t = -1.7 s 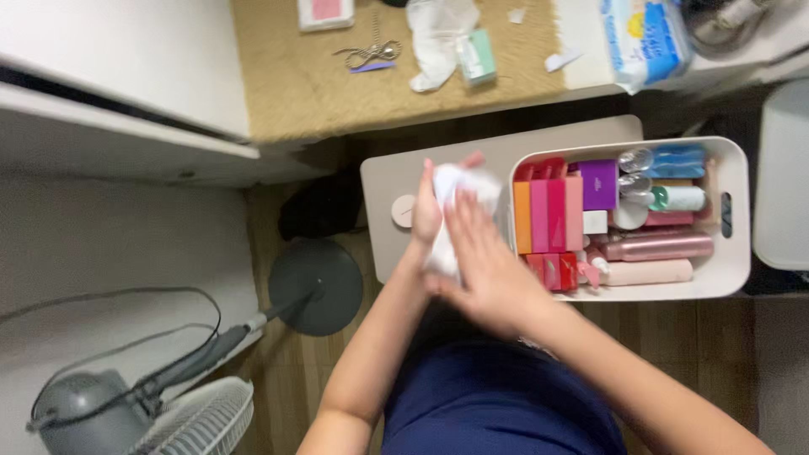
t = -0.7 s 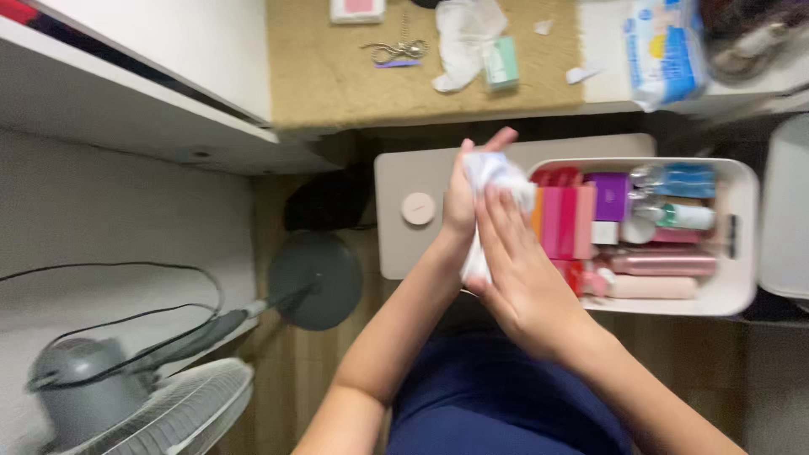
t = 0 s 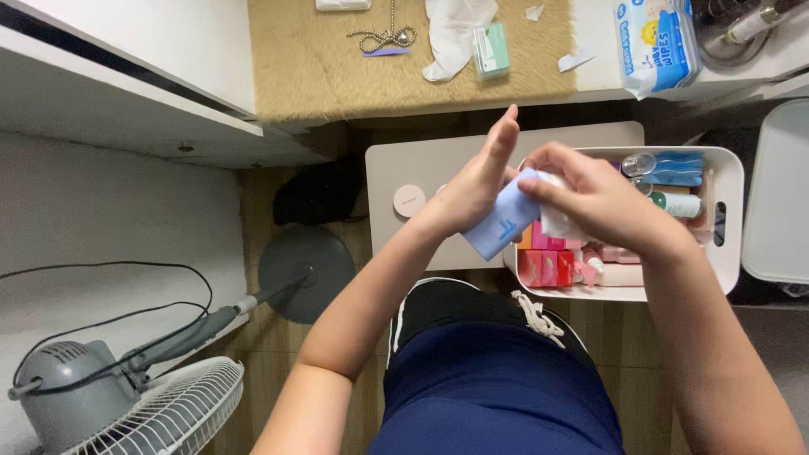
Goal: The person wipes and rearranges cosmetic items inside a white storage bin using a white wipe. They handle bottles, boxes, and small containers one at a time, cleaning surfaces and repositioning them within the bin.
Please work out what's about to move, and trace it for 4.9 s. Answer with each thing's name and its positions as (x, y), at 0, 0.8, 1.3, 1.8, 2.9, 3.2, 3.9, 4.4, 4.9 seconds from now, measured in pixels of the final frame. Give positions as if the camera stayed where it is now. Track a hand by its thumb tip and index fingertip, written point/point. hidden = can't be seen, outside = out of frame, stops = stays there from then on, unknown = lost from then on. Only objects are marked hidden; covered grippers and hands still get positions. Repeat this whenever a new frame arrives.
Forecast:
white wipe: (556, 212) (556, 239) (523, 180) (544, 163) (550, 197) (574, 179) (523, 237) (541, 274) (552, 308)
light blue balm stick: (525, 196) (518, 165) (510, 175) (517, 171) (550, 187) (560, 192) (548, 170) (560, 190) (528, 218)
light blue stick cap: (496, 230) (494, 213) (494, 228) (498, 230) hidden hidden hidden (512, 185) (492, 163)
left hand: (505, 127)/(514, 107) (491, 154)/(539, 128) (487, 142)/(529, 145) (498, 135)/(539, 149) (547, 158)/(555, 131) (556, 164)/(559, 146) (534, 163)/(541, 138) (491, 141)/(502, 120) (439, 110)/(467, 107)
right hand: (528, 186)/(526, 181) (575, 184)/(551, 190) (511, 212)/(515, 153) (500, 213)/(531, 124) (577, 160)/(592, 111) (603, 146)/(583, 149) (556, 183)/(536, 168) (576, 218)/(548, 201) (553, 236)/(527, 228)

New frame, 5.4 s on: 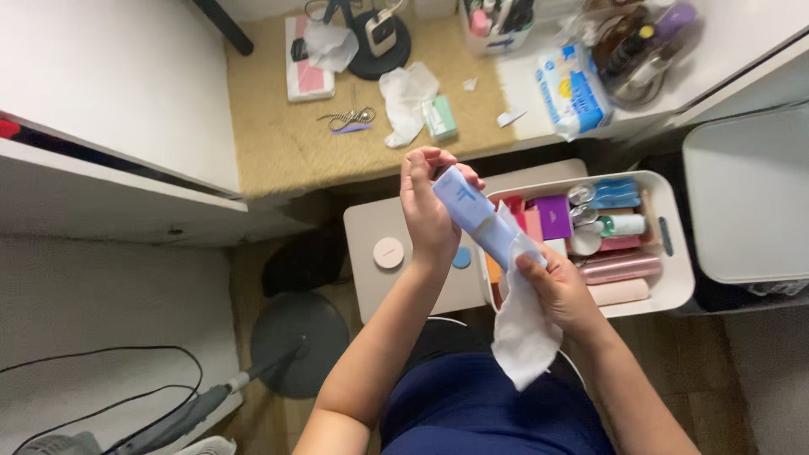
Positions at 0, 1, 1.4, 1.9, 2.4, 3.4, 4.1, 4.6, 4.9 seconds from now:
white wipe: (523, 329) (718, 370) (749, 349) (785, 335) (682, 237) (675, 291) (654, 277) (650, 260) (632, 251)
light blue balm stick: (506, 240) (664, 277) (674, 277) (686, 322) (688, 311) (612, 262) (635, 244) (571, 262) (560, 258)
light blue stick cap: (461, 200) (579, 235) (639, 313) (661, 346) (659, 338) (585, 247) (609, 247) hidden hidden
left hand: (413, 159)/(439, 158) (538, 199)/(570, 194) (632, 243)/(621, 202) (707, 260)/(669, 232) (661, 245)/(683, 301) (559, 226)/(581, 227) (551, 265)/(540, 249) (512, 335)/(506, 323) (519, 339)/(513, 328)
right hand: (523, 259)/(505, 252) (720, 288)/(660, 295) (733, 294)/(699, 289) (725, 313)/(672, 289) (700, 250)/(675, 221) (683, 286)/(662, 280) (647, 261)/(647, 239) (586, 265)/(578, 253) (574, 259)/(566, 250)

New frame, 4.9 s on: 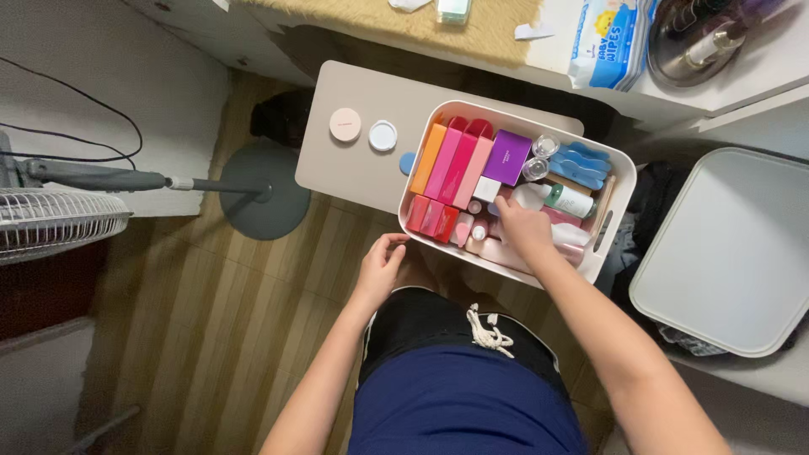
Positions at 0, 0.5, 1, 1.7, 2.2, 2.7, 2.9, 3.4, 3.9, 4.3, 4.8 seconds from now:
white wipe: (562, 235) (564, 251) (509, 238) (416, 205) (412, 188) (393, 156) (342, 147) (360, 88) (298, 39) (315, 71) (288, 50)
round white compact: (383, 135) (383, 135) (383, 135) (383, 135) (387, 130) (372, 108) (369, 93) (333, 71) (337, 79) (339, 102) (342, 102)
left hand: (403, 248)/(406, 239) (400, 243)/(403, 234) (352, 171)/(355, 162) (397, 147)/(410, 138) (382, 145)/(400, 123) (361, 123)/(364, 50) (344, 102)/(345, 12) (287, 23)/(340, 22) (318, 43)/(344, 42) (317, 52)/(353, 82) (317, 57)/(357, 81)
right hand: (508, 217)/(505, 206) (506, 217)/(514, 212) (532, 204)/(525, 211) (439, 185)/(437, 183) (434, 164)/(432, 164) (422, 132)/(416, 133) (375, 94)/(373, 91) (392, 71)/(395, 64) (273, 88)/(297, 48) (289, 102)/(290, 63) (286, 100)/(285, 69)

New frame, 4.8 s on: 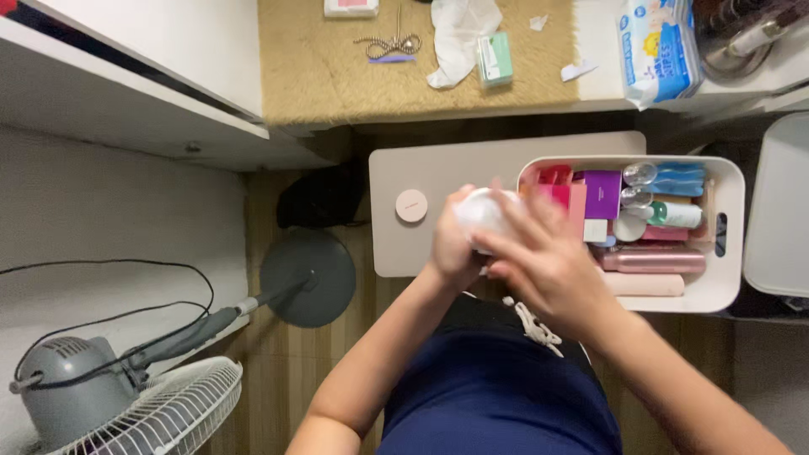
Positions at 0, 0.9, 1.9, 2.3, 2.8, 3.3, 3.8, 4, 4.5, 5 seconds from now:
white wipe: (487, 217) (551, 315) (517, 280) (513, 212) (541, 184) (517, 186) (502, 204) (522, 205) (588, 252) (565, 248)
round white compact: (483, 220) (518, 234) (496, 213) (487, 212) (497, 227) (511, 235) (501, 215) (530, 206) (589, 250) (568, 241)
round blue makeup puff: (489, 228) (489, 228) (489, 228) (489, 228) (489, 228) (489, 228) (489, 228) (489, 228) (489, 231) (494, 201)
left hand: (464, 193)/(517, 204) (437, 210)/(481, 170) (461, 195)/(497, 174) (468, 196)/(518, 187) (474, 202)/(517, 201) (475, 189)/(519, 210) (482, 166)/(479, 181) (473, 173)/(475, 178) (487, 239)/(482, 215) (485, 210)/(483, 194)
right hand: (505, 269)/(490, 237) (563, 213)/(523, 225) (520, 255)/(505, 215) (475, 267)/(499, 187) (488, 267)/(499, 192) (524, 234)/(540, 192) (501, 197)/(485, 201) (529, 204)/(522, 196) (582, 257)/(590, 240) (580, 246)/(571, 238)

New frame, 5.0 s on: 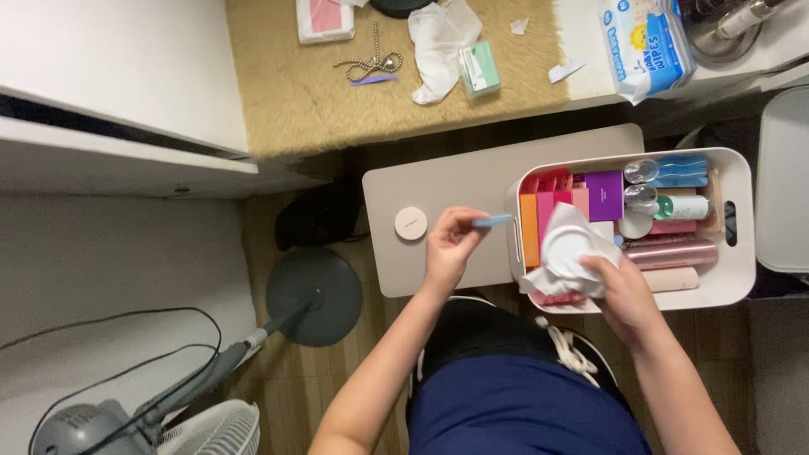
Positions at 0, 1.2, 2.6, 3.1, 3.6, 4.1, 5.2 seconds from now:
white wipe: (569, 259) (561, 272) (695, 314) (762, 320) (750, 292) (778, 298) hidden
round white compact: (571, 250) (556, 268) (700, 252) (774, 276) (760, 275) (787, 273) hidden
round blue makeup puff: (492, 221) (565, 274) (712, 255) (776, 276) (760, 274) (783, 273) hidden
metallic pink bottle: (670, 253) (670, 253) (670, 253) (670, 253) (686, 246) (684, 254) (662, 242)
left hand: (483, 231)/(479, 214) (535, 297)/(563, 272) (670, 286)/(687, 244) (718, 294)/(741, 261) (666, 276)/(680, 262) (662, 257)/(679, 238) (643, 276)/(649, 237)
right hand: (584, 257)/(574, 247) (586, 250)/(545, 243) (691, 280)/(668, 285) (769, 290)/(768, 296) (744, 282)/(759, 288) (779, 279)/(789, 283) (694, 269)/(691, 268)

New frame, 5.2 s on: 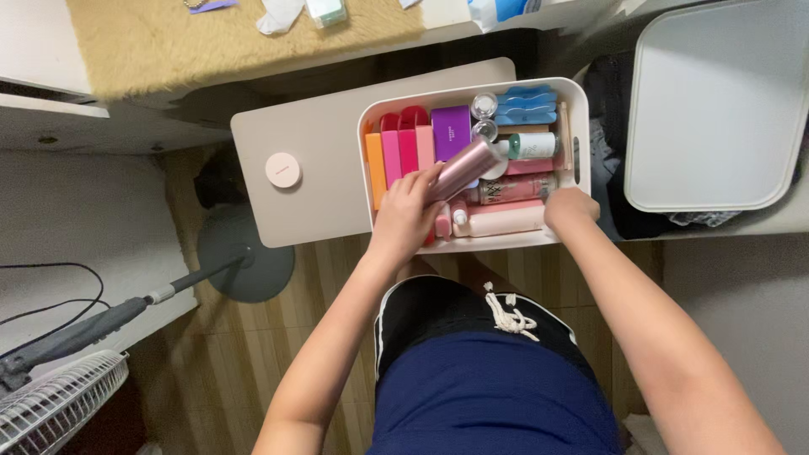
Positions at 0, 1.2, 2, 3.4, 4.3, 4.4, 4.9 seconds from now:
white wipe: hidden hidden (542, 227) (519, 216) (556, 267) (585, 269) (633, 263)
metallic pink bottle: (460, 172) (417, 173) (364, 201) (367, 209) (551, 218) (571, 231) (629, 225)
pale pink bottle: (504, 220) (510, 220) (486, 218) stops
left hand: (442, 207)/(438, 165) (407, 209)/(394, 168) (369, 215)/(357, 197) (370, 222)/(361, 206) (540, 251)/(540, 202) (552, 215)/(559, 208) (559, 192)/(538, 191)
right hand: (559, 210)/(560, 210) (469, 231)/(467, 212) (541, 189)/(540, 188) (523, 184)/(541, 190) (567, 219)/(531, 215) (607, 222)/(572, 214) (676, 218)/(628, 213)

